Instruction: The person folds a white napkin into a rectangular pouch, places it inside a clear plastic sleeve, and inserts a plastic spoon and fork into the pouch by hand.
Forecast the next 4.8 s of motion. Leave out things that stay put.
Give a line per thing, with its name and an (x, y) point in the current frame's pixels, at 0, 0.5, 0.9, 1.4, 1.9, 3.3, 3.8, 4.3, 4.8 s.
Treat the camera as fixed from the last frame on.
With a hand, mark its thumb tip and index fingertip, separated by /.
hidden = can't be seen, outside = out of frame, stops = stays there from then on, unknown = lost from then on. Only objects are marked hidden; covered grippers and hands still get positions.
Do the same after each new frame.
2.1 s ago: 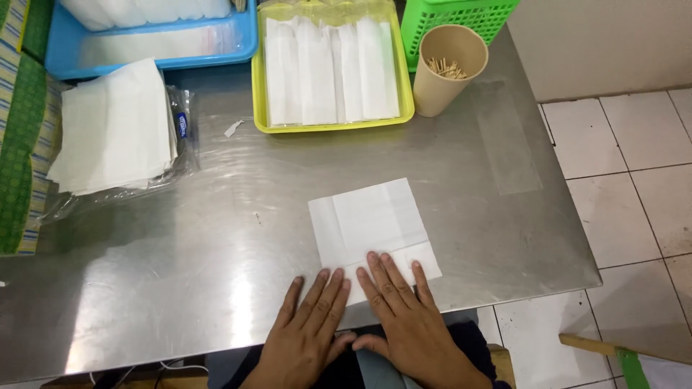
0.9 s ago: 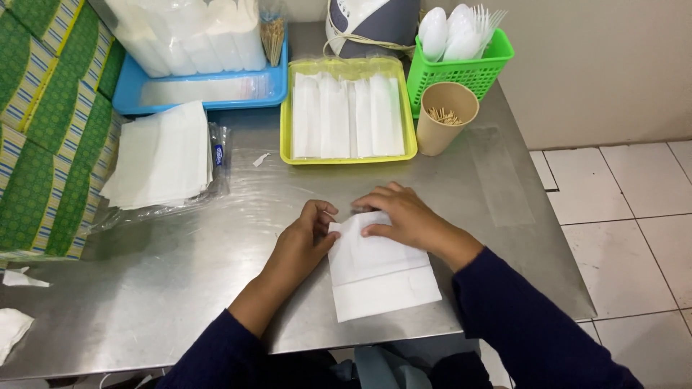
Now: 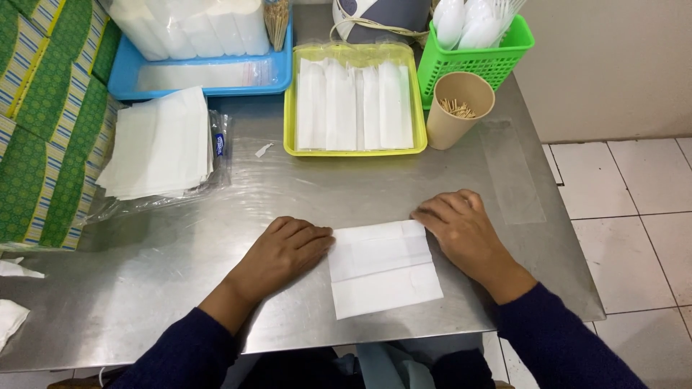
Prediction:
left hand: (327, 248)/(331, 242) (332, 257)/(333, 245) (335, 237)/(336, 221) (332, 239)/(333, 227) (342, 269)/(348, 265) (333, 225)/(337, 220) (332, 239)/(333, 238) stops
right hand: (425, 221)/(415, 218) (384, 275)/(385, 223) (388, 225)/(384, 213) (395, 225)/(390, 216) (419, 244)/(406, 244) (404, 223)/(398, 217) (436, 226)/(421, 220) (372, 238)/(367, 233) (363, 253)/(364, 237)

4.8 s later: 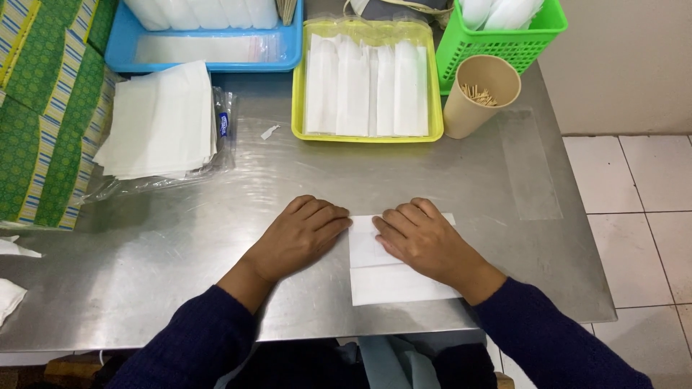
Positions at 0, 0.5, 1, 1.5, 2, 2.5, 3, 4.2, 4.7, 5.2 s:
white paper napkin: (398, 264) (399, 258) (401, 260) (398, 265) (394, 278) (393, 280) (395, 279) (402, 271) (404, 275) (403, 290)
left hand: (339, 226)/(346, 224) (337, 227)/(345, 227) (346, 224)/(345, 223) (352, 234)/(349, 222) (346, 261)/(358, 251) (337, 256)/(349, 253) (352, 275)/(368, 252) (356, 253)/(362, 233) (356, 254)/(358, 245) (353, 292)/(364, 293)
right hand: (374, 241)/(375, 225) (406, 258)/(406, 217) (405, 218)/(402, 208) (410, 233)/(406, 227) (412, 262)/(406, 262) (413, 267)/(408, 266) (417, 269)/(407, 262) (416, 239)/(411, 231) (415, 241)/(414, 239) (434, 286)/(422, 284)

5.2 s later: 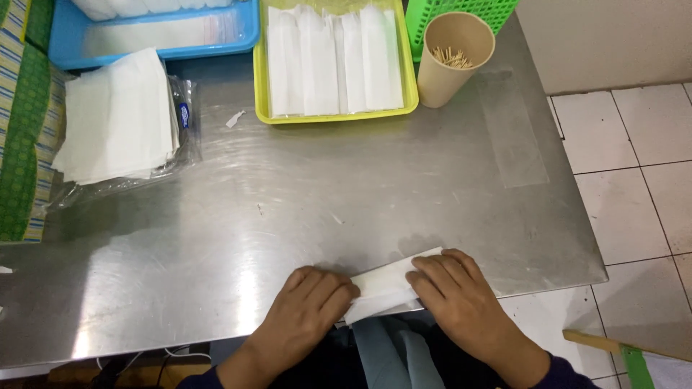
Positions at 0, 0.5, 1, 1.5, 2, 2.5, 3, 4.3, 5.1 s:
white paper napkin: (394, 285) (396, 287) (393, 291) (406, 311) (383, 256) (383, 261) (381, 271) (364, 287) (531, 253)
clear plastic sleeve: (514, 130) (514, 130) (514, 130) (514, 130) (514, 130) (514, 130) (514, 130) (514, 130) (455, 209)
left hand: (342, 292)/(353, 292) (349, 317)/(358, 311) (369, 341)/(355, 321) (361, 339)/(378, 309) (379, 300)/(391, 295) (381, 305)/(395, 300) (377, 297)/(396, 296) (365, 265)/(368, 281) (485, 224)/(491, 195)
right hand: (425, 278)/(413, 277) (425, 286)/(415, 276) (388, 331)/(394, 269) (441, 308)/(430, 292) (374, 280)/(360, 269) (371, 290)/(357, 264) (366, 274)/(353, 259) (363, 301)/(354, 298) (498, 276)/(488, 263)

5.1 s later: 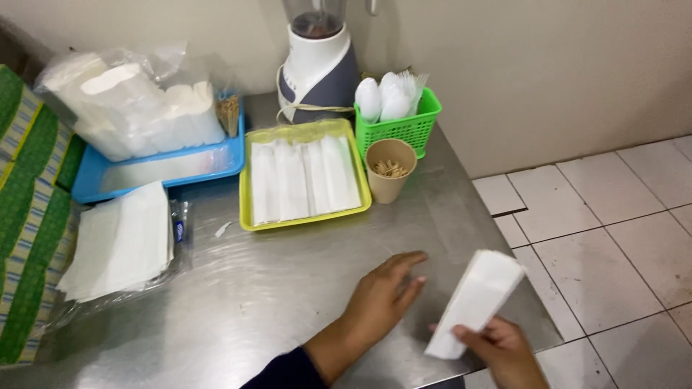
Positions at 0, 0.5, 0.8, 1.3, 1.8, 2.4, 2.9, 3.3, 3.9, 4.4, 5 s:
white paper napkin: (476, 305) (536, 301) (475, 291) (412, 254) (346, 194) (338, 214) (330, 221) (336, 226) (337, 247) (321, 274) (314, 292)
clear plastic sleeve: (416, 276) (397, 322) (328, 342) (319, 339) (289, 329) (298, 317) (300, 324) (295, 320) (307, 305) (305, 303) (306, 297)
left hand: (422, 280)/(425, 257) (421, 355)/(403, 335) (337, 317)/(329, 316) (331, 316)/(327, 311) (308, 272)/(309, 275) (321, 281)/(318, 274) (321, 284)/(319, 279) (320, 278)/(321, 279) (319, 271)/(322, 273) (317, 268)/(320, 270) (314, 272)/(324, 262)
right hand: (453, 330)/(445, 320) (505, 321)/(501, 310) (453, 315)/(449, 305) (396, 282)/(395, 272) (338, 218)/(340, 210) (329, 239)/(331, 230) (321, 245)/(323, 242) (339, 214)/(339, 215) (350, 210)/(352, 209) (325, 253)/(326, 233) (333, 246)/(335, 250)

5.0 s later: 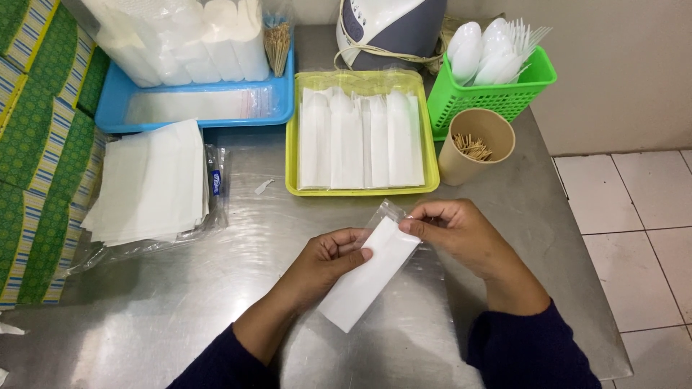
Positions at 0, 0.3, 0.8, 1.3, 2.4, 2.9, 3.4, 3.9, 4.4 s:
white paper napkin: (370, 273) (372, 271) (385, 223) (401, 231) (386, 264) (379, 271) (378, 276) (381, 276) (386, 278)
clear plastic sleeve: (364, 281) (367, 276) (385, 220) (401, 229) (388, 261) (380, 269) (380, 273) (382, 273) (387, 275)
white plastic spoon: hidden hidden hidden hidden hidden hidden (489, 58) (426, 132) (408, 157)
left hand: (373, 251)/(381, 239) (376, 252)/(382, 237) (378, 258)/(387, 252) (390, 267)/(395, 267) (389, 261)/(406, 257) (384, 267)/(400, 255) (384, 271)/(400, 259) stops
right hand: (399, 225)/(400, 230) (398, 230)/(397, 213) (390, 233)/(406, 178) (413, 216)/(416, 175) (486, 68)/(476, 45) (480, 76)/(467, 43) (483, 57)/(482, 26) (452, 84)/(444, 54) (424, 117)/(418, 98)

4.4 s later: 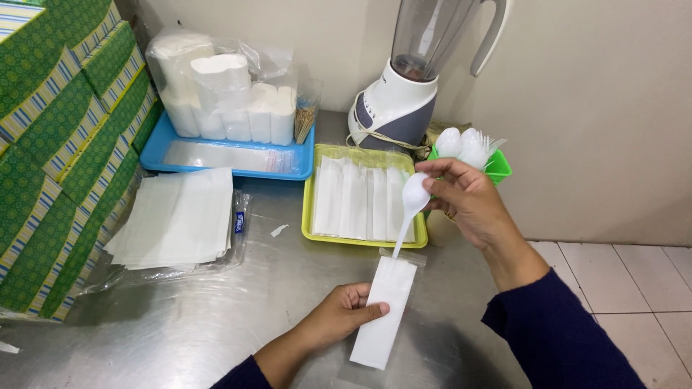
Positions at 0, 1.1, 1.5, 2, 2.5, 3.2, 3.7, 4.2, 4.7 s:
white plastic spoon: (410, 210) (385, 254) (374, 267) (373, 267) (383, 274) (391, 281) (392, 283) (388, 279) (382, 282)
white plastic fork: hidden hidden hidden (492, 152) (471, 190) (455, 207) (430, 233) (408, 278) (399, 289)
left hand: (387, 308)/(397, 300) (386, 303)/(396, 295) (378, 298)/(389, 293) (377, 297)/(388, 294) (384, 306)/(395, 302) (389, 316)/(400, 309) (388, 320)/(400, 311) (385, 317)/(397, 306) (381, 314)/(393, 306)
right hand: (424, 182)/(419, 168) (394, 230)/(390, 224) (423, 206)/(414, 212) (479, 161)/(487, 161) (515, 147)/(511, 152) (487, 155)/(479, 161) (446, 191)/(440, 194) (408, 249)/(409, 241) (465, 203)/(457, 201)

